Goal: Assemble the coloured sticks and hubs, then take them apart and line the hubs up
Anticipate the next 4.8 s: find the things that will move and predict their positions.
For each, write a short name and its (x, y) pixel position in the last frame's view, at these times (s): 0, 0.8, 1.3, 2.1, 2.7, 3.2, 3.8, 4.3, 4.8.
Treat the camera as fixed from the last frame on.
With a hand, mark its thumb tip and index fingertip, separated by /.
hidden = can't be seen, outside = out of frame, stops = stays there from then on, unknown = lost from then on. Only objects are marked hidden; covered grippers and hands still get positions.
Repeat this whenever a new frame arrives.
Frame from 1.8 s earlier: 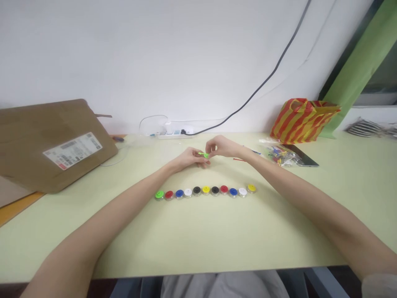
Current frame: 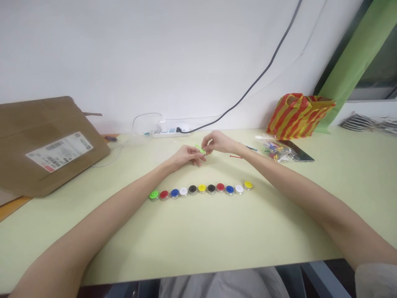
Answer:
green round hub: (203, 151) (203, 153) (203, 155) (201, 156) (201, 152) (204, 148) (212, 152) stops
yellow round hub: (248, 185) (248, 185) (248, 185) (248, 185) (248, 185) (248, 185) (248, 185) (247, 184) (205, 144)
thin green stick: (200, 149) (203, 151) (203, 153) (199, 153) (198, 150) (203, 146) (211, 151) stops
left hand: (205, 155)/(205, 157) (205, 156)/(205, 159) (205, 159)/(205, 159) (203, 161)/(202, 160) (203, 157)/(203, 157) (203, 153)/(205, 148) (202, 153)/(204, 149) stops
right hand: (205, 151)/(204, 151) (205, 154)/(206, 153) (205, 154)/(205, 154) (208, 155)/(206, 156) (205, 152)/(204, 154) (208, 146)/(206, 148) (218, 152)/(211, 147) (254, 190)/(245, 185) (207, 147)/(204, 147)

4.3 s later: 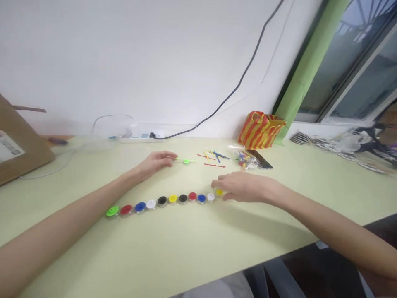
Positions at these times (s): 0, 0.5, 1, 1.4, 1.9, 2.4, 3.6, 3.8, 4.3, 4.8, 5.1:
yellow round hub: (219, 193) (180, 154) (171, 160) (169, 157) (168, 157) (169, 158) (172, 159) (172, 159) (172, 162) stops
thin green stick: hidden hidden hidden hidden hidden hidden hidden hidden (199, 137) (167, 160) (168, 161)
left hand: (173, 161)/(177, 157) (174, 165)/(176, 159) (177, 166)/(174, 165) (177, 162)/(178, 163) (176, 162)/(180, 157) (178, 163)/(180, 159) (177, 164)/(178, 163) (177, 164)/(178, 163) (178, 167)/(178, 165) stops
right hand: (225, 199)/(218, 194) (181, 157)/(178, 157) (174, 161)/(171, 161) (194, 143)/(186, 141) (220, 153)/(217, 153) (222, 154)/(219, 154) (222, 153)/(219, 153) (223, 149)/(219, 148) (202, 142)/(199, 139) (175, 162)/(175, 163) (178, 161)/(176, 164)

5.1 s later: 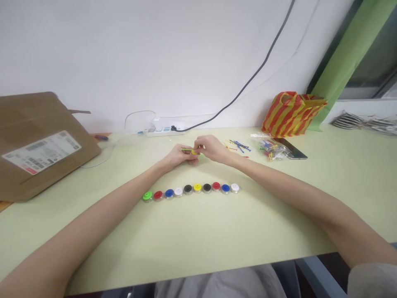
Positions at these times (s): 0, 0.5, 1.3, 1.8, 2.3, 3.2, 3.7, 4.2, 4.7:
thin green stick: (189, 151) (191, 150) (191, 150) (190, 151) (189, 148) (190, 152) (189, 155) (189, 151) (207, 158)
right hand: (198, 150)/(197, 154) (199, 148)/(197, 153) (200, 150)/(198, 153) (200, 149)/(197, 152) (200, 150)/(196, 151) (197, 154)/(195, 153) (195, 159)/(197, 157) (194, 156)/(194, 155) (215, 158)/(212, 157)

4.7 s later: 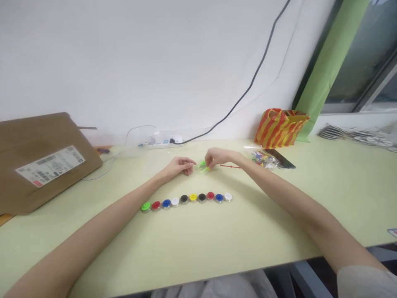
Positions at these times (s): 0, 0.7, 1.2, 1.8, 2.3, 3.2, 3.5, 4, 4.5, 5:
thin green stick: (204, 169) (199, 158) (195, 165) hidden hidden (235, 158) stops
left hand: (195, 166)/(197, 166) (194, 167)/(196, 161) (196, 165)/(195, 165) (189, 159)/(187, 163) (190, 162)/(190, 164) (191, 160)/(191, 164) (191, 160)/(189, 167) (192, 160)/(188, 170) (192, 161)/(190, 168) (193, 162)/(191, 164)
right hand: (211, 169)/(208, 168) (195, 159)/(197, 158) (192, 161)/(195, 161) (216, 145)/(218, 145) (236, 152)/(236, 151) (244, 157)/(243, 155) (244, 158)/(242, 157) (229, 159)/(227, 158) (233, 159)/(231, 157) (225, 156)/(226, 157)

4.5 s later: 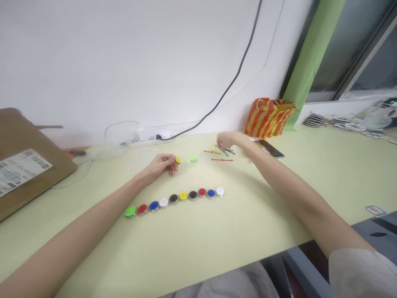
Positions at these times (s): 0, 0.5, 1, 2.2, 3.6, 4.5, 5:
yellow round hub: (177, 161) (180, 160) (178, 158) (178, 162) (186, 150) (187, 153) (202, 144)
thin yellow stick: (213, 149) (213, 149) hidden (174, 159) (186, 150) (185, 152) (202, 145)
right hand: (224, 153)/(222, 151) (216, 150)/(217, 151) (214, 151)/(214, 152) (178, 161)/(180, 162) (191, 152)/(189, 154) (188, 153)/(178, 149) (206, 145)/(200, 145)

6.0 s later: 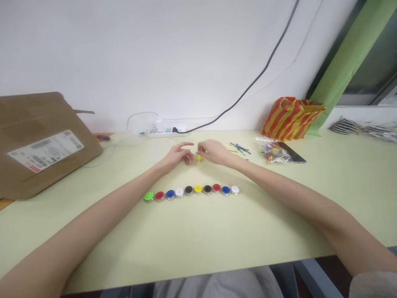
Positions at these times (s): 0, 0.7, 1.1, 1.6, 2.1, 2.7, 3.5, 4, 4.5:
green round hub: (210, 154) (210, 154) (210, 154) (210, 154) (216, 145) (222, 134) (203, 150) stops
thin green stick: (210, 153) (210, 153) (210, 153) (210, 153) (216, 143) (222, 133) (203, 149) stops
thin yellow stick: (200, 160) (200, 157) (202, 156) (202, 157) (203, 154) (204, 156) (204, 154) stops
left hand: (193, 152)/(195, 146) (194, 152)/(196, 147) (194, 153)/(197, 150) (194, 153)/(197, 151) (197, 156)/(205, 154) (201, 155)/(201, 157) (200, 157)/(197, 159) (197, 155)/(194, 156) (188, 156)/(177, 159)
right hand: (199, 153)/(199, 154) (206, 156)/(205, 158) (205, 155)/(204, 157) (209, 150)/(207, 148) (211, 152)/(209, 152) (220, 136)/(219, 137) (204, 148)/(200, 148) (232, 122)/(229, 123) (236, 145)/(235, 145)

